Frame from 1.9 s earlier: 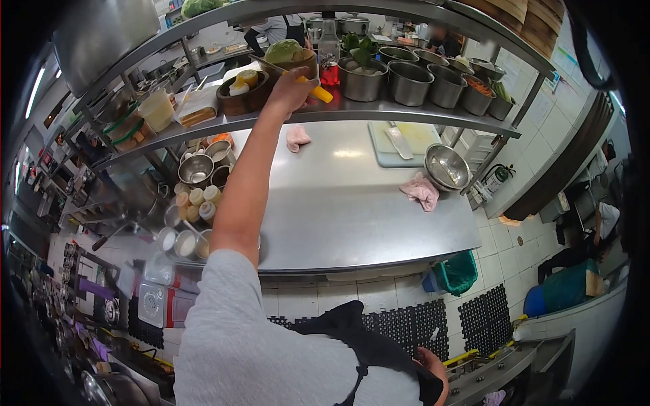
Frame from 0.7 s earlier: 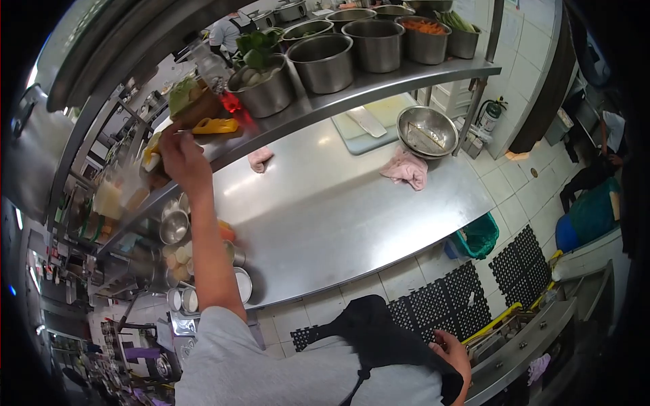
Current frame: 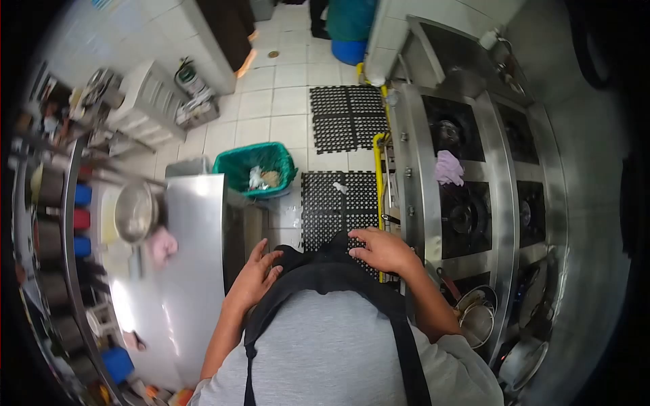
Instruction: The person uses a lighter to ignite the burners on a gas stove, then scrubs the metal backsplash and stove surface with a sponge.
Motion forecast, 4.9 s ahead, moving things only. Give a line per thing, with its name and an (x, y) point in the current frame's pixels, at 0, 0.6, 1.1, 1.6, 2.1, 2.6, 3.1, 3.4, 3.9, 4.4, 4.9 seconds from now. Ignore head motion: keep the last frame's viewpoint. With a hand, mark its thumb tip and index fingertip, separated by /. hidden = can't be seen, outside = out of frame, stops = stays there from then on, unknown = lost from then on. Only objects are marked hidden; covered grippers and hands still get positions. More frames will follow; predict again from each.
left hand: (278, 269)/(278, 252) (325, 152)/(336, 145) (359, 95)/(363, 94) (380, 115)/(380, 112) (413, 58)/(415, 57) (454, 58)/(454, 56) (452, 61)/(450, 59) stops
right hand: (353, 251)/(353, 234) (407, 189)/(410, 184) (425, 145)/(428, 149) (460, 136)/(461, 141) (414, 142)/(412, 154) (489, 118)/(489, 128) (519, 79)/(521, 81) (512, 94)/(514, 95) (521, 84)/(523, 84) (517, 89)/(517, 91) (517, 96)/(517, 98)

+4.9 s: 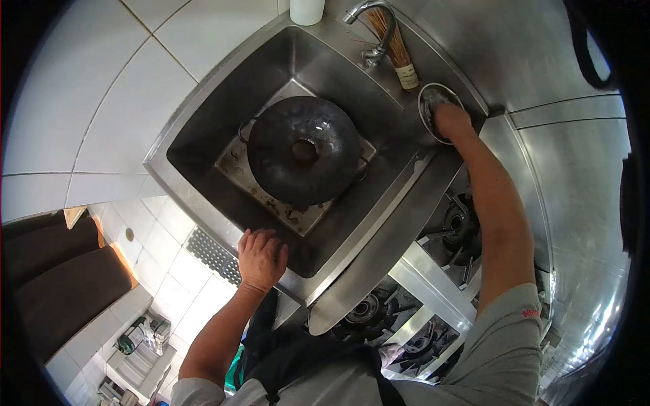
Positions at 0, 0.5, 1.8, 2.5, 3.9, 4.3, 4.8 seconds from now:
green scouring pad: hidden (432, 103) (379, 136) (475, 301) (484, 157) (438, 236) (468, 320)
left hand: (283, 248)/(278, 242) (283, 249)/(281, 244) (288, 259)/(284, 252) (407, 263)/(395, 232) (413, 258)/(393, 239) (417, 258)/(394, 243) (406, 247)/(364, 237)
right hand: (442, 119)/(441, 117) (434, 105)/(440, 96) (401, 151)/(391, 126) (463, 298)/(471, 291) (469, 161)/(477, 146) (409, 267)/(416, 243) (439, 334)/(468, 318)

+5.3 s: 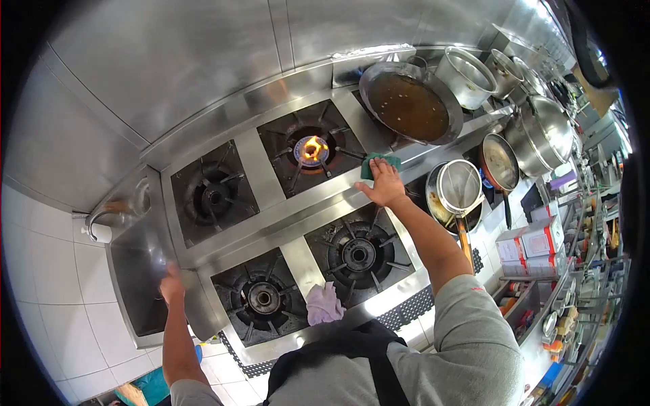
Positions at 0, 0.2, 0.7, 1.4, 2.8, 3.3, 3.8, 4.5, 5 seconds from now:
green scouring pad: (381, 165) (374, 145) (318, 94) (294, 99) (302, 81) (302, 66) (137, 152) (172, 133) (280, 92)
right hand: (357, 185)/(374, 158) (348, 159)/(369, 140) (300, 105)/(316, 98) (285, 113)/(290, 104) (270, 73)/(306, 80) (303, 70)/(300, 64) (141, 159)/(140, 158) (169, 139)/(177, 137) (274, 92)/(286, 94)

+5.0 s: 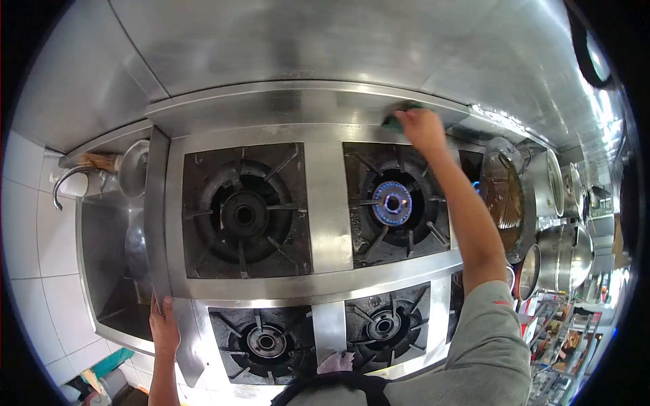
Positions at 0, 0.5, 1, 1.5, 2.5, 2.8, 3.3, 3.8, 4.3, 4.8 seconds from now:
green scouring pad: (403, 116) (187, 107) (163, 129) (338, 123) (136, 183) (133, 179) (132, 174) (126, 150) (124, 133) (141, 107)
dark worn scouring pad: (142, 172) (142, 172) (142, 172) (142, 172) (142, 172) (138, 162) (133, 146) (127, 129) (129, 138) (137, 156)
left hand: (167, 298)/(158, 291) (166, 300)/(151, 290) (164, 302)/(142, 286) (171, 300)/(152, 286) (145, 306)/(148, 291) (148, 303)/(153, 292) (149, 303)/(158, 294) stops
right hand: (397, 112)/(407, 122) (176, 118)/(190, 116) (155, 130)/(165, 130) (330, 125)/(335, 126) (130, 189)/(134, 181) (131, 169)/(129, 159) (124, 176)/(142, 167) (109, 124)/(121, 131) (115, 112)/(122, 116) (127, 134)/(126, 123)

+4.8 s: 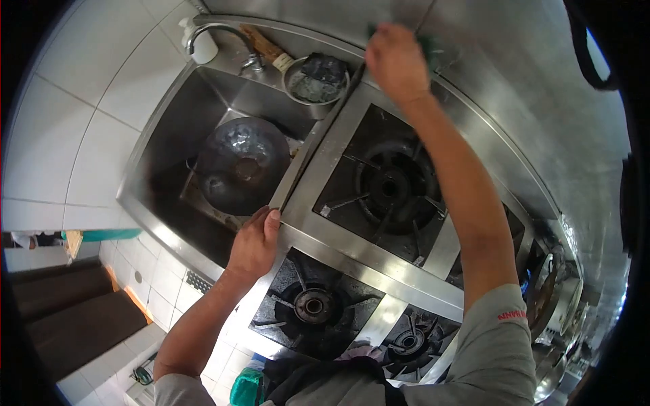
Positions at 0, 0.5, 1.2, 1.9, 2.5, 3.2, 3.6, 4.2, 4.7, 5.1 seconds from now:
green scouring pad: (406, 45) (524, 164) (541, 197) (548, 210) (521, 172) (545, 197) (489, 116) (519, 175) (423, 79) (469, 140)
left hand: (275, 213)/(275, 213) (270, 213)/(258, 213) (272, 212)/(253, 209) (267, 213)/(247, 222) (274, 214)/(255, 234) (270, 213)/(253, 224) (276, 214)/(268, 230) (275, 215)/(272, 221) (270, 215)/(265, 217) (277, 212)/(271, 207)
right hand: (370, 49)/(378, 41) (522, 160)/(526, 158) (543, 185)/(545, 206) (550, 197)/(549, 214) (526, 166)/(520, 174) (547, 195)/(550, 194) (484, 123)/(485, 116) (520, 172)/(524, 176) (428, 74)/(424, 90) (482, 135)/(473, 136)

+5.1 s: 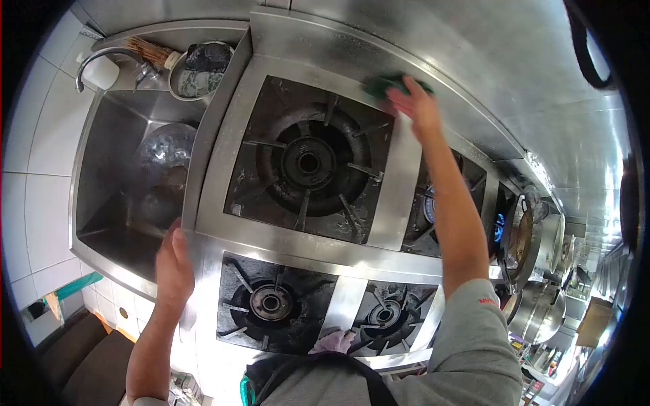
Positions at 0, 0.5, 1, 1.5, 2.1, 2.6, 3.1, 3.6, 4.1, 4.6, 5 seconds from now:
green scouring pad: (394, 87) (260, 45) (213, 98) (267, 66) (233, 167) (270, 226) (338, 260) (400, 242) (411, 167) (467, 283) (486, 232)
left hand: (178, 230)/(181, 222) (170, 231)/(179, 222) (168, 232)/(178, 217) (167, 234)/(179, 223) (171, 235)/(178, 237) (171, 233)/(178, 238) (173, 236)/(175, 238) (172, 230)/(172, 233) (173, 231)/(169, 239) (162, 216)/(157, 215) (158, 222)/(155, 223)
right hand: (408, 79)/(399, 82) (243, 41)/(247, 55) (200, 89)/(207, 119) (238, 89)/(248, 72) (207, 214)/(211, 179) (247, 263)/(252, 248) (309, 287)/(316, 259) (380, 253)/(399, 227) (395, 170)/(411, 151) (465, 286)/(471, 276) (484, 232)/(490, 223)

